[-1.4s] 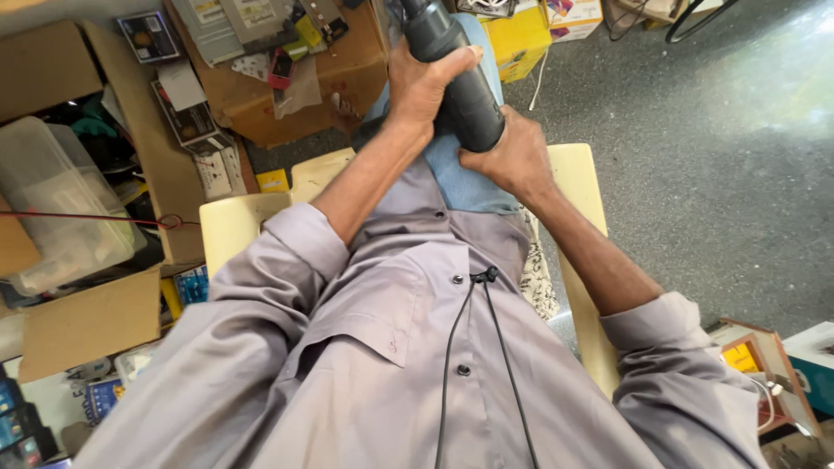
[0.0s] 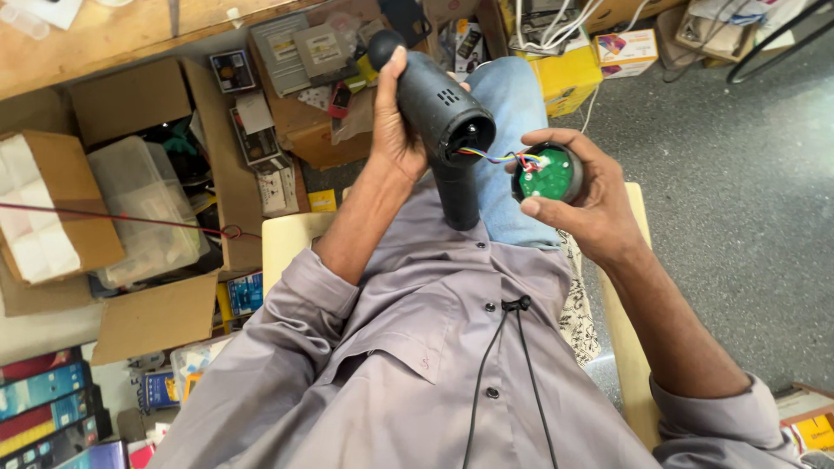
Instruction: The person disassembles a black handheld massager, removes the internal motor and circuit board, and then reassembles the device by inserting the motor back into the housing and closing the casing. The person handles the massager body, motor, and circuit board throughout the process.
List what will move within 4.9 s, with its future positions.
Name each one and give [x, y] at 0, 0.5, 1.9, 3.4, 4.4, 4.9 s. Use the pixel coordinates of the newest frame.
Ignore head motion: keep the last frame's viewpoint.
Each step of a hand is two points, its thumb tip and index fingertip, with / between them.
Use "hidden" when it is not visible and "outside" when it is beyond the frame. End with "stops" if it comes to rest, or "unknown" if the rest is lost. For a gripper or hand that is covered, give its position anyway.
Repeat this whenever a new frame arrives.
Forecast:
black massage gun body: [433, 104] [440, 108] [486, 114] [478, 111] [482, 105] [484, 100]
round black end cap with green circuit board: [547, 176] [560, 155] [574, 169] [571, 179] [563, 154] [550, 151]
left hand: [393, 50]/[442, 72] [391, 54]/[424, 66] [483, 159]/[445, 112] [552, 201]/[552, 176] [539, 176]/[534, 151] [548, 183]/[546, 118]
right hand: [522, 206]/[528, 143] [561, 159]/[551, 113] [598, 166]/[586, 134] [592, 186]/[581, 157] [571, 172]/[583, 143] [558, 170]/[570, 127]

